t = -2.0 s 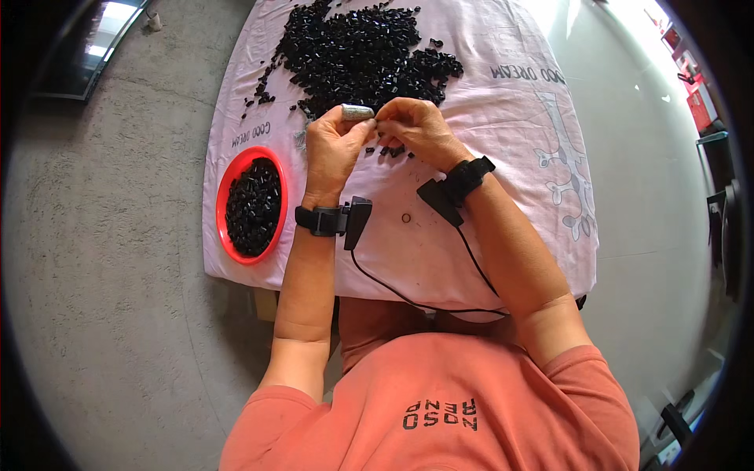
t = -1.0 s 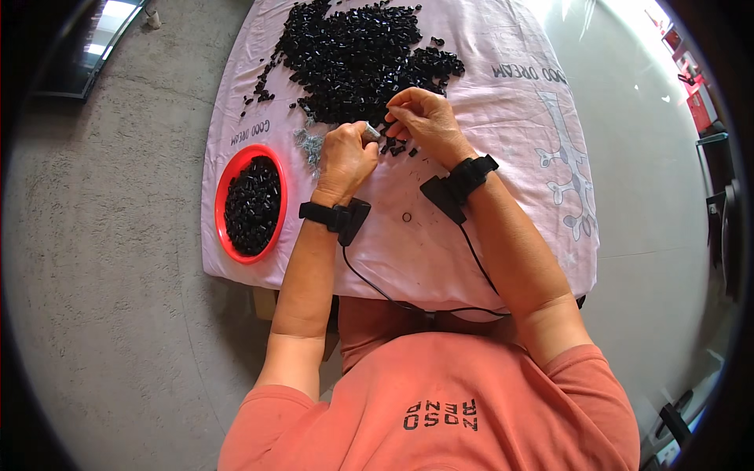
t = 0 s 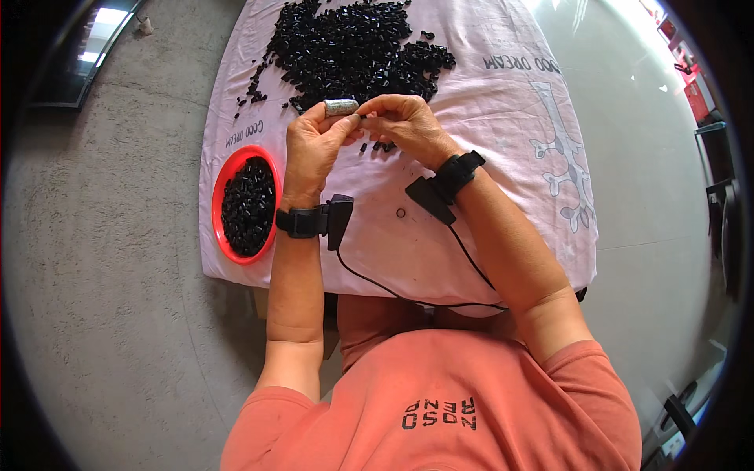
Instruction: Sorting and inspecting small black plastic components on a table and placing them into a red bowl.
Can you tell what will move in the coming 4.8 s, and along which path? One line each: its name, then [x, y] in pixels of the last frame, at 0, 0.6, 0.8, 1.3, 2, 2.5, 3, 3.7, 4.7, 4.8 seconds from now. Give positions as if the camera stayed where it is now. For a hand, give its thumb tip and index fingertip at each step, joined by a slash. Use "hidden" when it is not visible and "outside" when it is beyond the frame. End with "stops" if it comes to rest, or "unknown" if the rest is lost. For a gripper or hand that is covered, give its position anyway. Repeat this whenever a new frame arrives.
small black plastic piece: [360, 117] [385, 90] [383, 92] [378, 93] [377, 97] [378, 97] [359, 121] [362, 123] [368, 113] [373, 105]
left hand: [353, 116]/[355, 107] [341, 143]/[338, 138] [332, 140]/[334, 135] [329, 151]/[334, 144] [332, 156]/[336, 144] [332, 149]/[338, 140] [348, 119]/[338, 99] [351, 116]/[345, 98] [357, 112]/[354, 97] [350, 113]/[346, 100]
right hand: [363, 121]/[356, 116] [388, 92]/[383, 89] [387, 93]/[382, 91] [386, 95]/[377, 91] [382, 100]/[377, 97] [381, 100]/[376, 97] [367, 124]/[358, 123] [367, 122]/[359, 123] [372, 112]/[365, 118] [378, 105]/[371, 109]

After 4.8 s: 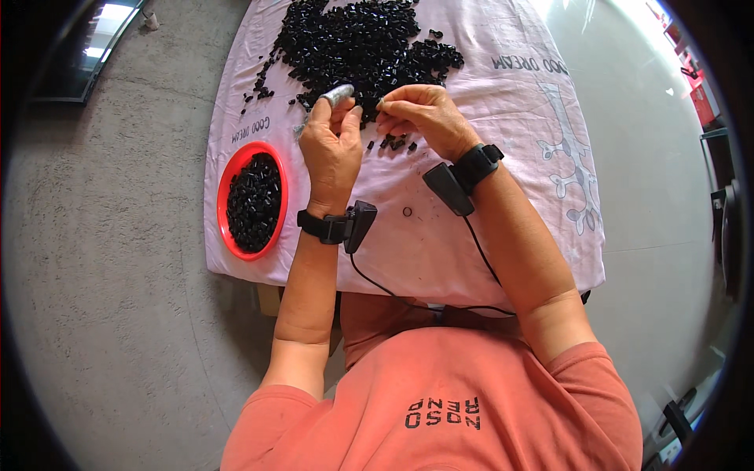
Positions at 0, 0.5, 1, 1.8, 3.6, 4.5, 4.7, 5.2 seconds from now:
small black plastic piece: [381, 104] [398, 86] [399, 86] [384, 106] [381, 112] [378, 118] [373, 119] [372, 121]
left hand: [358, 111]/[353, 98] [383, 131]/[385, 120] [399, 137]/[394, 126] [365, 115]/[362, 102] [367, 117]/[371, 104] [355, 112]/[360, 101] [364, 109]/[370, 96] [366, 120]/[373, 113]
right hand: [386, 103]/[379, 107] [404, 87]/[397, 88] [403, 87]/[397, 88] [389, 106]/[384, 108] [386, 111]/[381, 113] [381, 119]/[377, 121] stops

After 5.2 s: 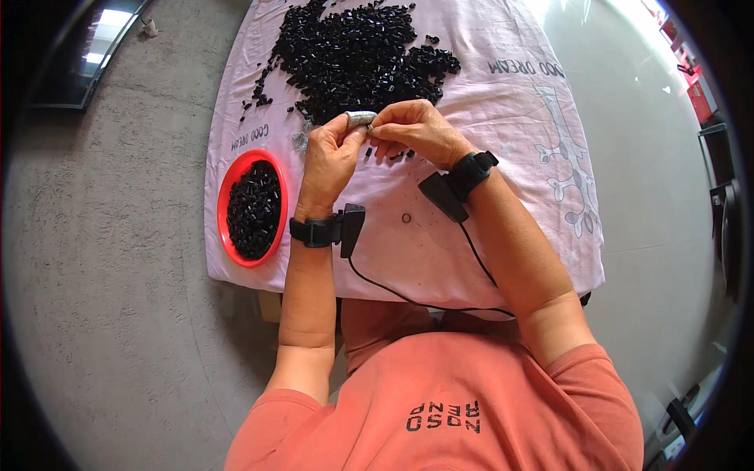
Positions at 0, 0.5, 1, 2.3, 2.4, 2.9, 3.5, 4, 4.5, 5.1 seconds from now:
small black plastic piece: [370, 128] [368, 133] [370, 135] [368, 128] [368, 128] [370, 124] [371, 124] [360, 136] [325, 150] hidden
small black plastic piece: [365, 126] [365, 125] [365, 125] [365, 124] [365, 125] [368, 123] [367, 125] [357, 138] [324, 152] hidden
left hand: [364, 127]/[370, 120] [360, 122]/[360, 118] [360, 124]/[358, 119] [358, 124]/[358, 117] [359, 124]/[358, 117] [365, 122]/[363, 115] [370, 137]/[364, 119] [361, 145]/[356, 132] [324, 158]/[318, 146] [335, 157]/[335, 153]
right hand: [374, 127]/[372, 133] [371, 133]/[369, 139] [371, 134]/[372, 141] [374, 126]/[368, 124] [374, 127]/[367, 124] [374, 125]/[367, 119] [376, 124]/[362, 115] [369, 133]/[355, 129] [389, 102]/[374, 102] [438, 69]/[420, 67]

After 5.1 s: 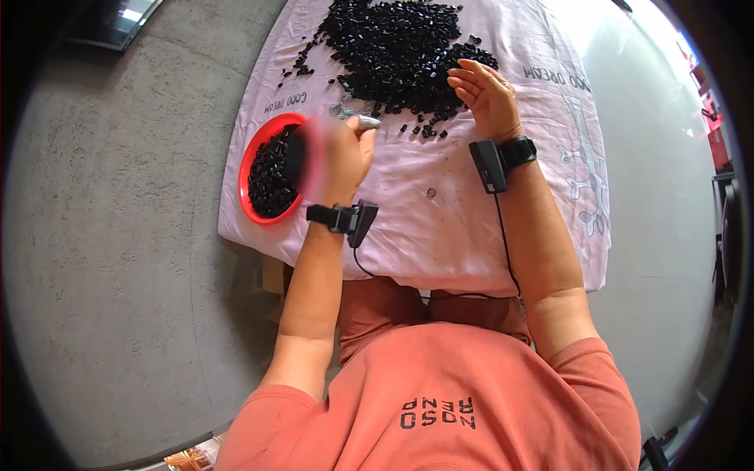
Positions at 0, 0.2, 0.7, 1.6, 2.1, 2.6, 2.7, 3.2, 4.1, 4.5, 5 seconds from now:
small black plastic piece: hidden hidden hidden hidden [395, 113] [414, 105] [411, 105] [411, 103] [404, 111] stops
left hand: [368, 129]/[368, 126] [387, 122]/[390, 118] [393, 121]/[399, 116] [389, 137]/[390, 132] [392, 113]/[394, 109] [407, 104]/[409, 98] [402, 105]/[405, 96] [385, 135]/[382, 129] [396, 104]/[400, 100] stops
right hand: [477, 64]/[460, 60] [482, 66]/[467, 62] [461, 68]/[443, 67] [436, 86]/[422, 86] [418, 110]/[413, 112] [415, 108]/[415, 106] [414, 108]/[412, 105] [416, 104]/[410, 102] [410, 112]/[405, 111] stops

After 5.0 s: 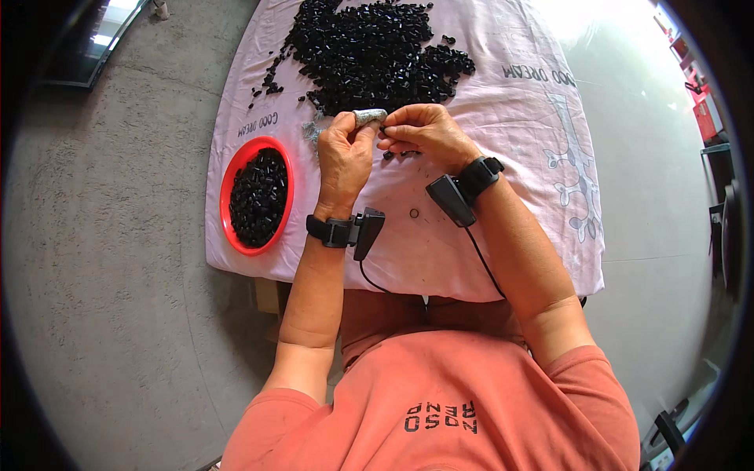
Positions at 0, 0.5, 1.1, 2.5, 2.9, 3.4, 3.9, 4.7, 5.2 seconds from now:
left hand: [374, 122]/[375, 118] [374, 122]/[375, 118] [384, 121]/[383, 118] [366, 123]/[369, 114] [373, 123]/[375, 119] [374, 124]/[372, 122] [378, 126]/[376, 122] [386, 135]/[382, 117] [382, 133]/[379, 118]
right hand: [388, 127]/[382, 125] [389, 126]/[383, 125] [393, 120]/[386, 123] [386, 127]/[382, 130] [385, 129]/[381, 131] [388, 128]/[381, 126] [388, 129]/[386, 121] [390, 125]/[388, 112] [389, 123]/[388, 111]

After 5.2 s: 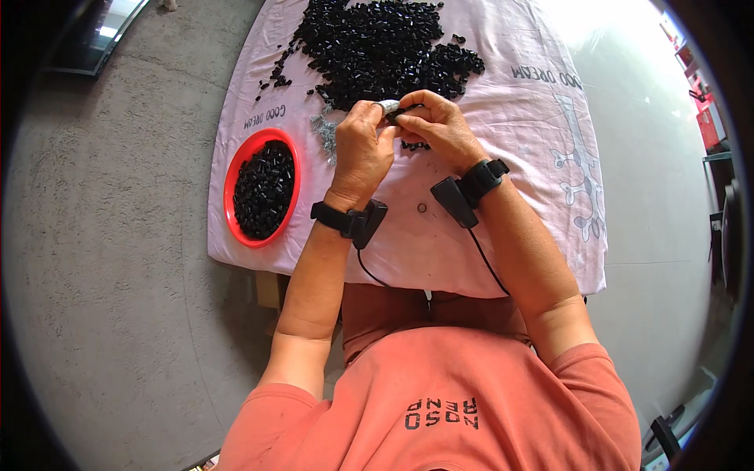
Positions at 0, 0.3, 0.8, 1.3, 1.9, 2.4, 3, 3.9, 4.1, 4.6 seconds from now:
left hand: [390, 127]/[388, 113] [386, 129]/[387, 115] [388, 130]/[388, 114] [389, 134]/[390, 121] [384, 135]/[387, 123] [382, 135]/[381, 121] [364, 122]/[369, 120] [373, 127]/[377, 126] [374, 126]/[374, 125] [371, 122]/[371, 124]
right hand: [398, 118]/[396, 106] [398, 120]/[395, 110] [397, 124]/[396, 111] [396, 128]/[397, 112] [394, 128]/[395, 114] [392, 124]/[387, 128] stops

